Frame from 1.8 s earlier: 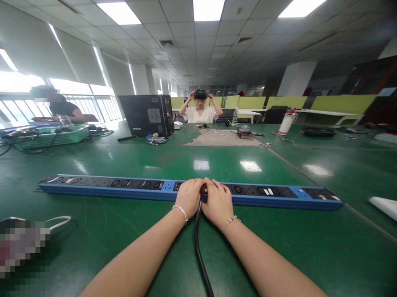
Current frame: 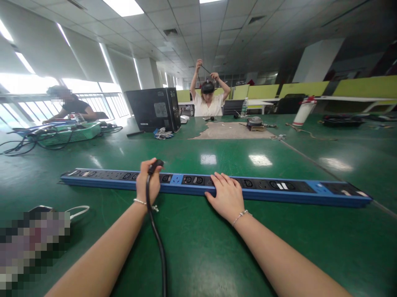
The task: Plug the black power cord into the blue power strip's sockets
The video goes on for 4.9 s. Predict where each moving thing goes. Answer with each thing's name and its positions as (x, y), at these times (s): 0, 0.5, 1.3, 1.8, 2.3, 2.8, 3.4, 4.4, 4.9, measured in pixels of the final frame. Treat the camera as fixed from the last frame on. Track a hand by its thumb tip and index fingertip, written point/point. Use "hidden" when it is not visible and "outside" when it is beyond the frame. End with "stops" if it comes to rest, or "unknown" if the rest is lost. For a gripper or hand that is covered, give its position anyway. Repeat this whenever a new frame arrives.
black power cord with plug: (153, 223) (125, 228) (127, 231) (125, 225) (158, 228) (162, 228) (159, 231) (196, 232) (196, 234)
left hand: (159, 167)/(155, 161) (142, 174)/(139, 169) (146, 178)/(146, 171) (145, 178)/(146, 171) (177, 177)/(174, 171) (178, 177)/(178, 171) (178, 181)/(177, 175) (211, 177)/(210, 171) (212, 180)/(208, 175)
right hand: (208, 191)/(211, 176) (208, 190)/(212, 176) (208, 190)/(211, 177) (207, 191)/(211, 176) (208, 191)/(211, 176) (207, 191)/(211, 176) (207, 191)/(210, 177) (231, 179)/(227, 176) (230, 179)/(226, 177)

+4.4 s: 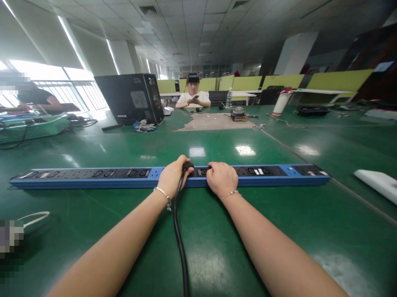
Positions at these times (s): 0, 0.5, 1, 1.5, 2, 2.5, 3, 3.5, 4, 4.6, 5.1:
black power cord with plug: (176, 224) (176, 226) (179, 228) (181, 227) (185, 229) (218, 234) (268, 242) (258, 243) (289, 242) (314, 240) (311, 249)
left hand: (191, 168)/(190, 162) (192, 171)/(189, 166) (195, 172)/(194, 168) (188, 178)/(188, 165) (188, 180)/(188, 167) (195, 183)/(187, 166) stops
right hand: (212, 169)/(208, 166) (211, 168)/(208, 167) (211, 168)/(208, 166) (194, 180)/(186, 164) (192, 174)/(187, 168) (210, 160)/(207, 153) (244, 166)/(242, 160) (240, 172)/(238, 163) (275, 161)/(277, 153) (281, 166)/(279, 161) (281, 168)/(279, 162)

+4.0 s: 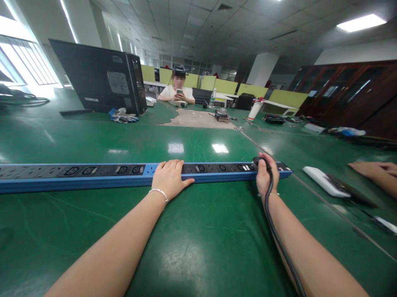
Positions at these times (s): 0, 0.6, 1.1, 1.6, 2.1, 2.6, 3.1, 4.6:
black power cord with plug: (270, 223) (284, 218) (282, 225) (300, 222) (297, 226) (294, 231) (289, 224) (253, 226)
right hand: (262, 159)/(262, 153) (263, 163)/(260, 159) (264, 165)/(261, 160) (293, 159)/(290, 153) (272, 163)/(270, 159) (271, 166)/(268, 161) (269, 161)/(266, 157) (237, 162)/(234, 158)

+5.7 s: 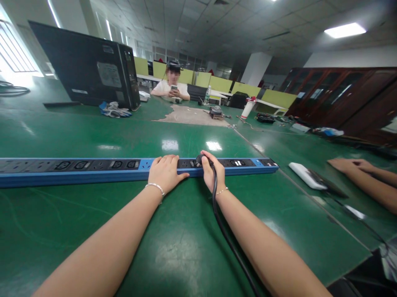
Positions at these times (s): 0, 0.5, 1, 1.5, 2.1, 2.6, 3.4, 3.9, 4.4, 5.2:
black power cord with plug: (218, 219) (203, 221) (195, 223) (193, 230) (196, 232) (193, 226) (158, 235) (157, 239) (163, 233) (116, 238)
left hand: (187, 174)/(179, 158) (184, 171)/(179, 160) (179, 164)/(177, 159) (170, 172)/(163, 155) (143, 173)/(137, 158) (149, 173)/(142, 159) (145, 171)/(142, 159) (129, 173)/(118, 154) (125, 173)/(110, 153) (73, 160)/(73, 152)
right hand: (204, 158)/(201, 153) (188, 157)/(186, 151) (181, 157)/(181, 151) (183, 162)/(182, 155) (185, 160)/(183, 155) (184, 150)/(183, 143) (149, 159)/(150, 153) (147, 164)/(148, 156) (153, 156)/(155, 146) (99, 161)/(99, 153)

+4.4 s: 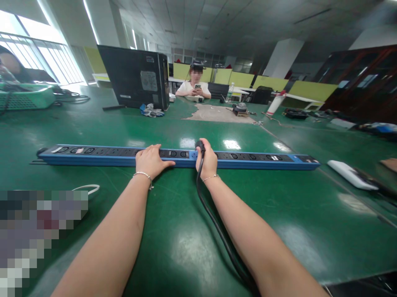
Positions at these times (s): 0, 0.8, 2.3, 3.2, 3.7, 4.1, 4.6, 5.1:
black power cord with plug: (208, 210) (175, 209) (178, 215) (211, 208) (214, 208) (215, 208) (202, 212) (202, 213)
left hand: (174, 162)/(161, 145) (142, 149)/(143, 143) (142, 152)/(145, 145) (156, 151)/(160, 146) (156, 151)/(161, 148) (156, 151)/(161, 148) (162, 151)/(166, 148) (183, 154)/(185, 150)
right hand: (198, 148)/(198, 140) (160, 150)/(158, 144) (162, 156)/(158, 146) (198, 148)/(196, 145) (198, 148)/(194, 145) (196, 148)/(193, 146) (192, 153)/(191, 148) (195, 151)/(195, 144)

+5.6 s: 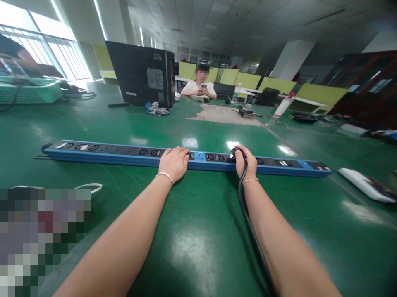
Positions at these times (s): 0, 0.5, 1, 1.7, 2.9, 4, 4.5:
black power cord with plug: (246, 216) (248, 217) (241, 218) (239, 217) (290, 222) (285, 216) (281, 209)
right hand: (237, 151)/(234, 148) (236, 153)/(233, 149) (232, 158)/(229, 152) (232, 156)/(230, 152) (277, 157)/(274, 153) (272, 161)/(271, 158) (270, 161)/(270, 157)

